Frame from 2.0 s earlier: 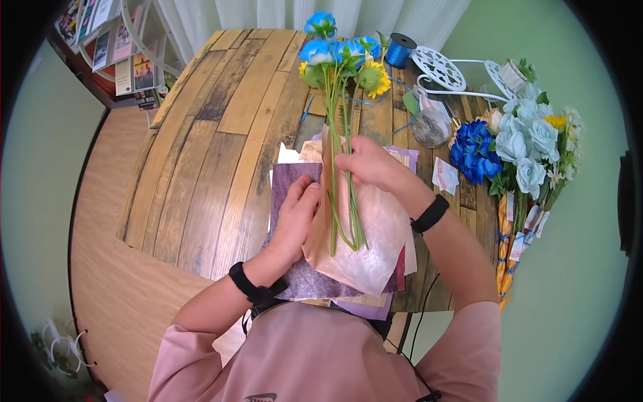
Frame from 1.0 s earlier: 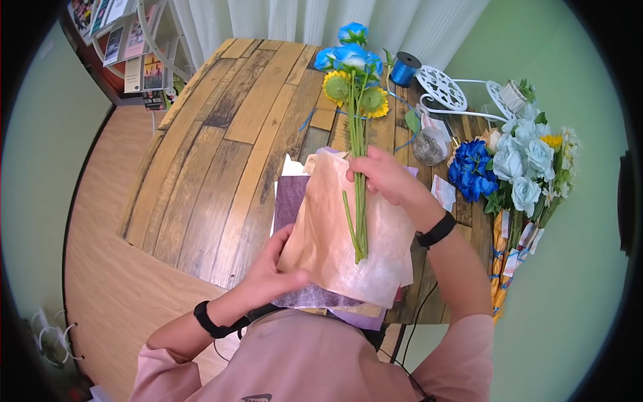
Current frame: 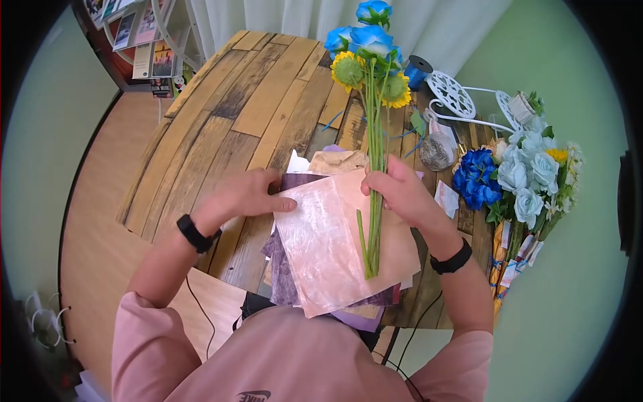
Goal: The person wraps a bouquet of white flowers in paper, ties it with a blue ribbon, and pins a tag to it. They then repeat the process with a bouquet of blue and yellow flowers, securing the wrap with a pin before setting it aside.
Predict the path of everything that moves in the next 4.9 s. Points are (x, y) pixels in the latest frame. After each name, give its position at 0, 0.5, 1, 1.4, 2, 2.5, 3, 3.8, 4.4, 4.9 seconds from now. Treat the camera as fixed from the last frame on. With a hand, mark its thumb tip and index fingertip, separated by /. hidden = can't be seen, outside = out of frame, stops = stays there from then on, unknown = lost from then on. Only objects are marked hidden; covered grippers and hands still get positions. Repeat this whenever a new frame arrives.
bouquet of blue, yellow and white flowers: (374, 116) (355, 122) (353, 125) (336, 129) (337, 126) (325, 127) (317, 132) (313, 128) (309, 123) (312, 119)
peach wrapping paper: (340, 241) (336, 226) (337, 223) (355, 228) (346, 225) (349, 231) (348, 227) (353, 214) (350, 212) (356, 223)
left hand: (290, 208)/(272, 193) (302, 166)/(302, 164) (303, 189)/(309, 184) (331, 191)/(328, 179) (310, 180)/(303, 143) (320, 149)/(339, 157) (330, 161)/(331, 159) (325, 154)/(331, 157) (320, 154)/(332, 159) (323, 174)/(334, 164)
right hand: (369, 179)/(369, 182) (344, 180)/(339, 177) (335, 171)/(336, 172) (338, 180)/(337, 187) (330, 190)/(334, 180) (323, 194)/(328, 188) (337, 185)/(326, 182) (380, 158)/(369, 144) (391, 115)/(377, 131) (309, 129)/(306, 146)

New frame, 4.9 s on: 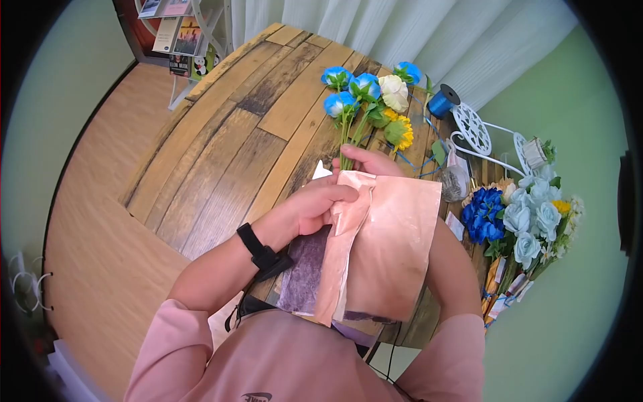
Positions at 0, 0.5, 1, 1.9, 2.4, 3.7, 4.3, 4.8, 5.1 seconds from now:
peach wrapping paper: (378, 246) (360, 254) (363, 240) (358, 245) (348, 238) (342, 243) (339, 244) (348, 240) (353, 228)
left hand: (354, 194)/(364, 185) (333, 194)/(350, 200) (355, 188)/(356, 186) (347, 189)/(350, 189) (339, 206)/(346, 187) (331, 237)/(340, 208) (329, 232)/(350, 205) (329, 235)/(342, 209) (333, 228)/(338, 205)
right hand: (345, 144)/(337, 161) (338, 144)/(336, 155) (333, 142)/(333, 152) (342, 176)/(343, 176) (335, 175)/(341, 182) (336, 161)/(341, 168) (360, 167)/(356, 182) (342, 167)/(344, 160) (353, 167)/(351, 163)

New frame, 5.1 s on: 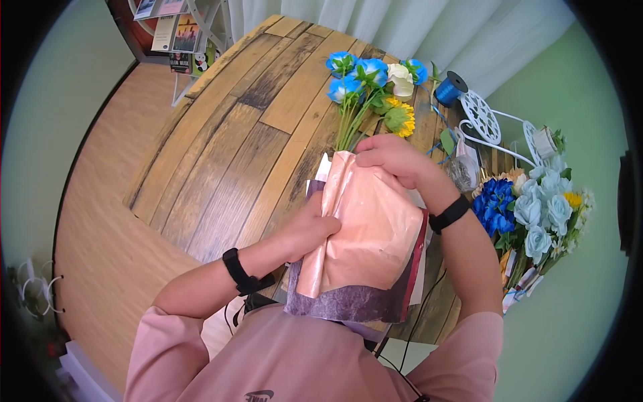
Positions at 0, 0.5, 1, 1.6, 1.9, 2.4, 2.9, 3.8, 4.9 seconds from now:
bouquet of blue, yellow and white flowers: (350, 125) (346, 124) (358, 104) (355, 113) (353, 121) (359, 117) (365, 111) (357, 120) (347, 132)
peach wrapping paper: (360, 223) (353, 220) (347, 220) (368, 214) (319, 207) (311, 216) (323, 220) (324, 234) (308, 237)
left hand: (339, 223)/(344, 199) (333, 188)/(352, 196) (340, 185)/(353, 193) (338, 219)/(360, 220) (323, 241)/(350, 241) (307, 219)/(313, 213) (318, 224)/(315, 212) (329, 203)/(349, 184) (317, 183)/(334, 195)
right hand: (358, 160)/(356, 156) (379, 148)/(365, 131) (379, 155)/(366, 157) (353, 160)/(342, 171) (332, 154)/(321, 158) (337, 150)/(324, 156) (346, 139)/(330, 153) (357, 146)/(350, 148) (356, 159)/(354, 150)

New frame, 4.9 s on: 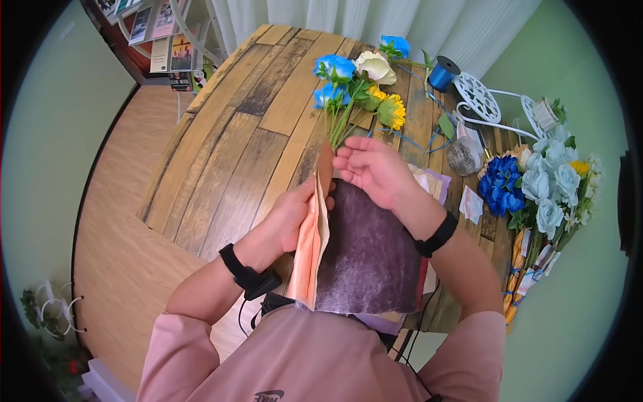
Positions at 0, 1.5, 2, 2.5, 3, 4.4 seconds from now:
bouquet of blue, yellow and white flowers: (339, 126) (344, 122) (342, 121) (343, 100) (368, 105) (374, 148)
peach wrapping paper: (311, 231) (321, 235) (325, 233) (321, 221) (344, 237) (343, 240)
left hand: (315, 177)/(333, 187) (337, 210)/(333, 180) (342, 206)/(340, 204) (339, 285)/(340, 260) (355, 212)/(360, 200) (356, 214)/(363, 209)
right hand: (349, 149)/(347, 142) (322, 151)/(317, 157) (321, 149)/(322, 159) (318, 133)/(321, 147) (335, 148)/(345, 160) (459, 281)/(464, 267)

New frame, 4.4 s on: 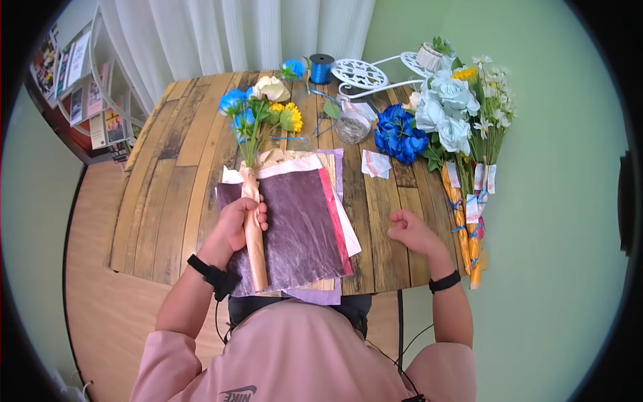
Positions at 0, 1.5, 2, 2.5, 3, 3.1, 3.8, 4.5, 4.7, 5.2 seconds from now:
bouquet of blue, yellow and white flowers: (251, 147) (247, 135) (243, 133) (232, 130) (222, 129) (222, 127) (249, 131) (265, 154) (269, 117) (255, 146)
peach wrapping paper: (253, 229) (248, 214) (245, 209) (230, 208) (220, 209) (218, 207) (236, 217) (246, 236) (245, 237) (246, 228)
blue ribbon piece: (321, 129) (320, 99) (346, 88) (286, 159) (305, 251) (307, 256) (270, 221) (265, 197) (244, 199) (255, 202)
blue ribbon piece: (288, 139) hidden (302, 135) (260, 146) (252, 149) stops
loose green leaf: (332, 110) (315, 118) (303, 131) (293, 129) (293, 129) (293, 129) (293, 129) hidden hidden hidden
left hand: (255, 204)/(262, 198) (248, 191)/(258, 185) (244, 182)/(254, 177) (231, 177)/(241, 172) (221, 180)/(231, 175) (221, 180)/(227, 174) (241, 201)/(254, 187) (259, 216)/(260, 210) (260, 203)/(262, 211) (244, 195)/(261, 197)
right hand: (389, 234)/(391, 220) (321, 98)/(322, 100) (338, 78)/(339, 70) (274, 151)/(273, 148) (323, 244)/(322, 233) (323, 250)/(324, 241) (284, 216)/(287, 220) (274, 161)/(269, 165) (222, 146)/(216, 149) (269, 182)/(268, 187)

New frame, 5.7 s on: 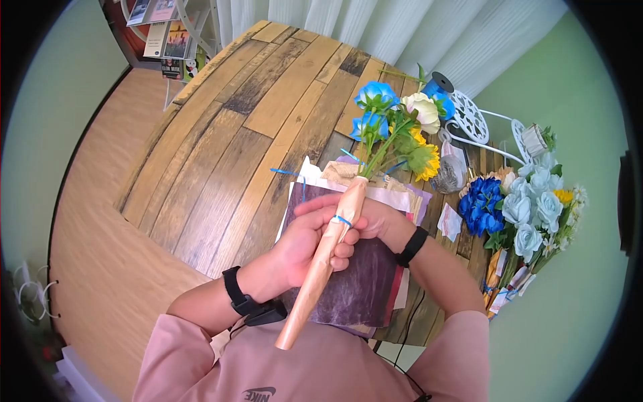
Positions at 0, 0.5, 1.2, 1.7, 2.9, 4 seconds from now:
bouquet of blue, yellow and white flowers: (376, 156) (369, 170) (390, 169) (377, 175) (378, 192) (378, 192)
peach wrapping paper: (323, 259) (313, 257) (318, 263) (322, 269) (315, 269) (315, 269)
blue ribbon piece: (343, 220) (336, 232) (337, 233) (340, 230) (327, 246) hidden
left hand: (339, 210)/(364, 223) (326, 214)/(334, 227) (328, 219)/(329, 224) (333, 224)/(346, 233) (315, 236)/(315, 226) (349, 230)/(357, 233)
right hand: (331, 220)/(299, 207) (380, 266)/(386, 268) (316, 199)/(319, 193) (332, 241)/(320, 218) (353, 260)/(355, 257) (329, 242)/(327, 242)

